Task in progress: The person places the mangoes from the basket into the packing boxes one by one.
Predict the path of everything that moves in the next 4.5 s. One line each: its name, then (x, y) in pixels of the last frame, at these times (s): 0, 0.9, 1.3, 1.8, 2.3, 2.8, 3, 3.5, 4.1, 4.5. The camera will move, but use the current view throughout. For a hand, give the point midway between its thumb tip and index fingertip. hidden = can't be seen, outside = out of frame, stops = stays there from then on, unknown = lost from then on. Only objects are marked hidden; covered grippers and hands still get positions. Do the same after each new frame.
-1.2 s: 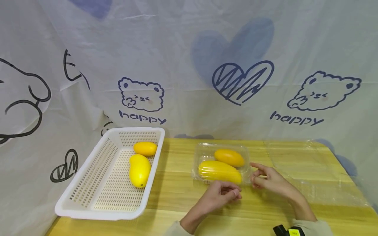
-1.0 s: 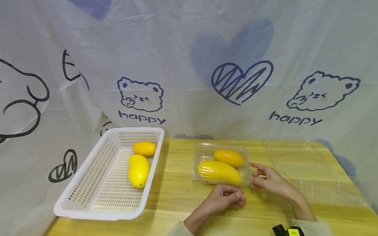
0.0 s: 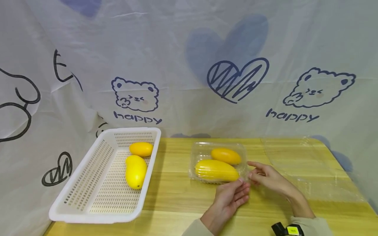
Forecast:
left hand: (241, 176) (240, 174) (240, 174) (240, 173) (238, 174) (227, 176) (220, 172) (195, 156) (187, 160) (188, 162)

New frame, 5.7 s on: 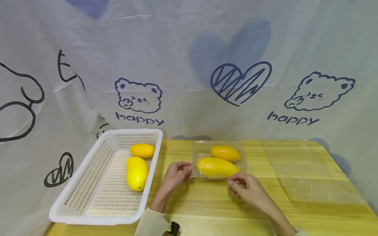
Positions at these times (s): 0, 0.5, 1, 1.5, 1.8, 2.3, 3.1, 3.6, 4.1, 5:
clear plastic box with two mangoes: (219, 161) (220, 161) (220, 161) (221, 161) (221, 161) (220, 161) (221, 161) (221, 160) (220, 161) (212, 156)
right hand: (224, 178) (206, 182) (196, 175) (194, 172) (193, 172) (193, 171) (194, 173) (208, 178) (235, 176) (307, 159)

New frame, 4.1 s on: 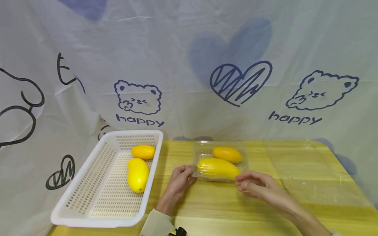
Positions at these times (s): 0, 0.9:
clear plastic box with two mangoes: (221, 162) (213, 156)
left hand: (192, 169) (186, 161)
right hand: (235, 177) (309, 160)

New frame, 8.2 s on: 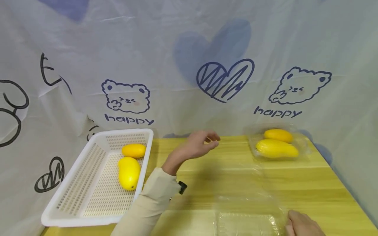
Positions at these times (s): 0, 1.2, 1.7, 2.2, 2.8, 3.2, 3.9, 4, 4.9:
clear plastic clamshell box: hidden (221, 182) (218, 175) (217, 171) stops
large yellow mango: (129, 173) (129, 173) (129, 173) (129, 173) (129, 173) (130, 173) (125, 173) (122, 171) (118, 157)
left hand: (217, 141) (145, 130) (130, 140) (126, 148) (130, 155) (133, 160) (131, 161) (129, 158) (125, 142)

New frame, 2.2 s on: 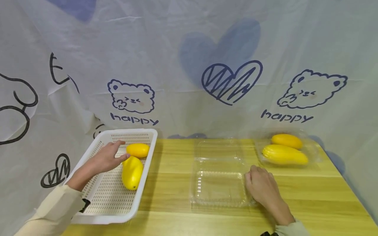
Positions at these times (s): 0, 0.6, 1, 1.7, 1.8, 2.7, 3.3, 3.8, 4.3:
large yellow mango: (132, 173) (132, 173) (132, 173) (128, 173) (125, 171) (121, 158) (126, 149) (135, 143) (149, 145)
left hand: (130, 147) (133, 154) (137, 160) (134, 160) (132, 158) (129, 142) (133, 131) (138, 124) (150, 126)

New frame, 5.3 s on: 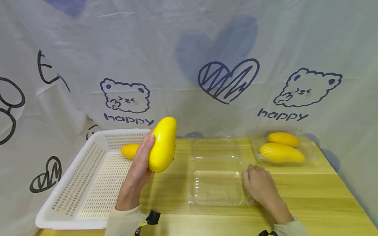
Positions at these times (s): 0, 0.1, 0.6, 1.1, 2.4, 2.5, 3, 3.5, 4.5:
large yellow mango: (162, 144) (165, 144) (173, 148) (179, 148) (198, 159) (201, 160) (208, 167) (214, 176) (220, 190)
left hand: (159, 131) (160, 132) (167, 131) (172, 132) (195, 145) (197, 147) (207, 157) (213, 167) (220, 183)

